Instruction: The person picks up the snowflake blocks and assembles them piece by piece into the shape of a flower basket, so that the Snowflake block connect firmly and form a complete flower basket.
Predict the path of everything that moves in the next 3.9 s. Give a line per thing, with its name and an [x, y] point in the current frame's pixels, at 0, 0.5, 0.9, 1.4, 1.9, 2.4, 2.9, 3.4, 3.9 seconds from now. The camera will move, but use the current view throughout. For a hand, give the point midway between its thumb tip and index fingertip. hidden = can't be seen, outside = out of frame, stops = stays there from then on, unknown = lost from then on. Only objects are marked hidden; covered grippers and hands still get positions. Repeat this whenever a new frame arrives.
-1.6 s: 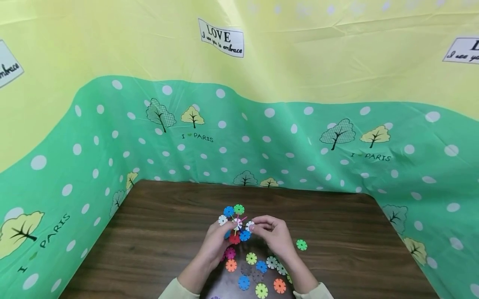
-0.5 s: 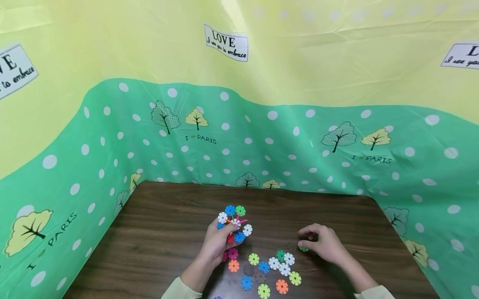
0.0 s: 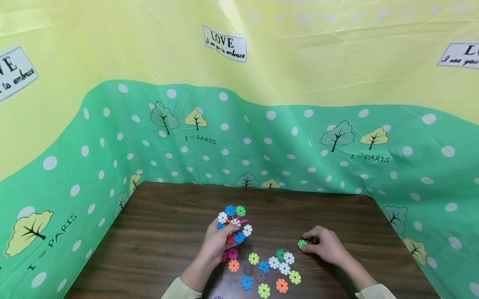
light green snowflake block: [302, 244] [301, 242] [276, 224] [258, 224] [255, 227] [255, 230] [253, 229] [254, 226] hidden
right hand: [310, 245] [309, 241] [286, 224] [268, 225] [264, 227] stops

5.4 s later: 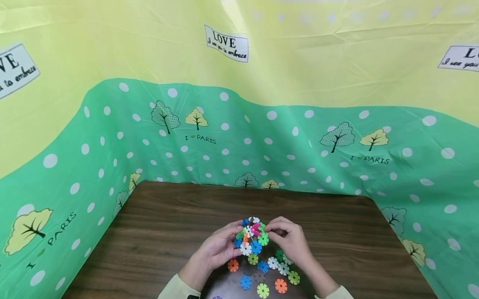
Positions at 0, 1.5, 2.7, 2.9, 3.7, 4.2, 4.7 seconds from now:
multicolored snowflake block assembly: [251, 235] [241, 230] stops
yellow-green snowflake block: [253, 259] [253, 255] [256, 223] [256, 224] [253, 225] [250, 220] [250, 220]
left hand: [250, 225] [243, 220] [242, 218] stops
right hand: [273, 233] [261, 259] [265, 223] [265, 225] [262, 227] [294, 237] [298, 249]

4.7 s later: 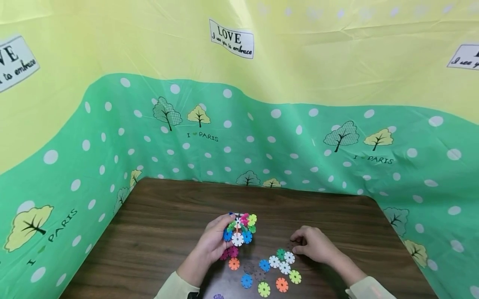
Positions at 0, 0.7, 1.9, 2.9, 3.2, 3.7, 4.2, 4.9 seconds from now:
yellow-green snowflake block: [252, 219] [254, 227] [259, 237] [258, 239] [258, 240] [260, 233] [255, 232] [245, 229]
brown snowflake block: [291, 247] [278, 220] [258, 225] [255, 228] [255, 230] [259, 223] [257, 222] hidden
left hand: [242, 216] [243, 215] [249, 223] [251, 226] [251, 225] [242, 217] [247, 217] [240, 214]
right hand: [300, 248] [285, 220] [269, 226] [266, 227] [266, 228] [269, 220] [269, 220] [284, 234]

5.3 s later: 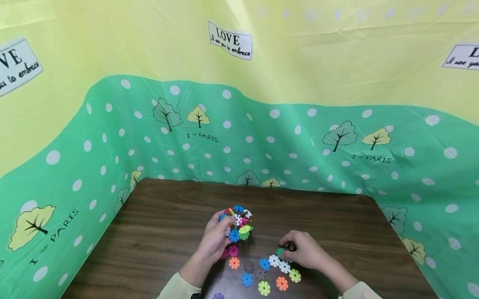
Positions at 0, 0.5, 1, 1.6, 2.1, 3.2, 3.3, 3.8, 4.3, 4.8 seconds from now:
multicolored snowflake block assembly: [237, 224] [237, 225] [239, 226] [241, 229] [243, 231] [245, 225] [245, 225] stops
yellow-green snowflake block: [245, 229] [245, 230] [246, 234] [247, 239] [250, 242] [248, 236] [246, 237] [240, 233] [239, 235] [237, 236]
dark green snowflake block: [281, 252] [283, 250] [278, 230] [263, 220] [259, 222] [259, 221] [258, 221] [255, 221] [256, 224] [256, 228]
left hand: [240, 214] [241, 214] [243, 215] [246, 218] [249, 220] [249, 219] [249, 220] [244, 218] stops
right hand: [287, 252] [289, 254] [287, 231] [273, 220] [269, 222] [269, 221] [268, 222] [284, 235] [297, 254] [299, 257]

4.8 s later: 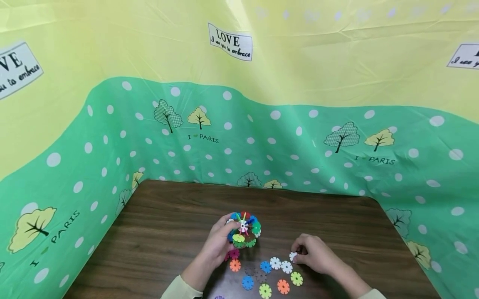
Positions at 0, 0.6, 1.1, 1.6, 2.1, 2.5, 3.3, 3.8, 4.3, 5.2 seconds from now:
yellow-green snowflake block: [238, 238] [239, 240] [242, 242] [242, 243] [244, 247] [244, 248] [243, 246] hidden hidden hidden
dark green snowflake block: [257, 230] [257, 232] [260, 234] [260, 236] [263, 239] [262, 241] [260, 240] [258, 233] [251, 232] [245, 228]
white snowflake block: [293, 257] [288, 243] [273, 226] [267, 224] [264, 227] [262, 229] [260, 229] [263, 224] [258, 224] [252, 219]
left hand: [245, 218] [246, 219] [249, 222] [250, 224] [252, 224] [252, 225] [251, 223] [248, 220] [244, 219] [238, 213]
right hand: [300, 259] [295, 243] [281, 224] [276, 224] [273, 227] [271, 230] [270, 229] [272, 224] [271, 230] [281, 263]

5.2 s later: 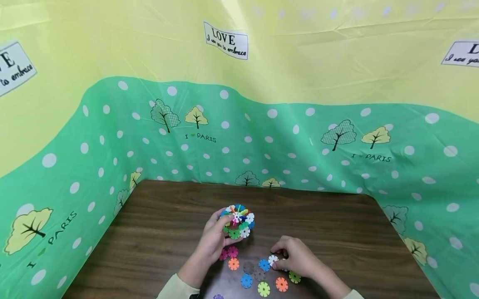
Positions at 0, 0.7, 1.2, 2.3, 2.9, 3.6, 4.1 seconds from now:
multicolored snowflake block assembly: [238, 223] [240, 225] [243, 228] [247, 231] [248, 231] [245, 230] [242, 226]
dark green snowflake block: [243, 227] [245, 230] [249, 236] [253, 241] [253, 241] [251, 240] [246, 235]
white snowflake block: [250, 218] [253, 222] [256, 229] [260, 235] [261, 236] [258, 234] [254, 228]
white snowflake block: [273, 260] [273, 246] [267, 217] [263, 222] [262, 223] [259, 222] [255, 218]
left hand: [236, 212] [239, 214] [244, 217] [248, 221] [249, 221] [246, 218] [241, 216]
right hand: [279, 261] [281, 246] [277, 219] [272, 222] [271, 223] [268, 222] [280, 230]

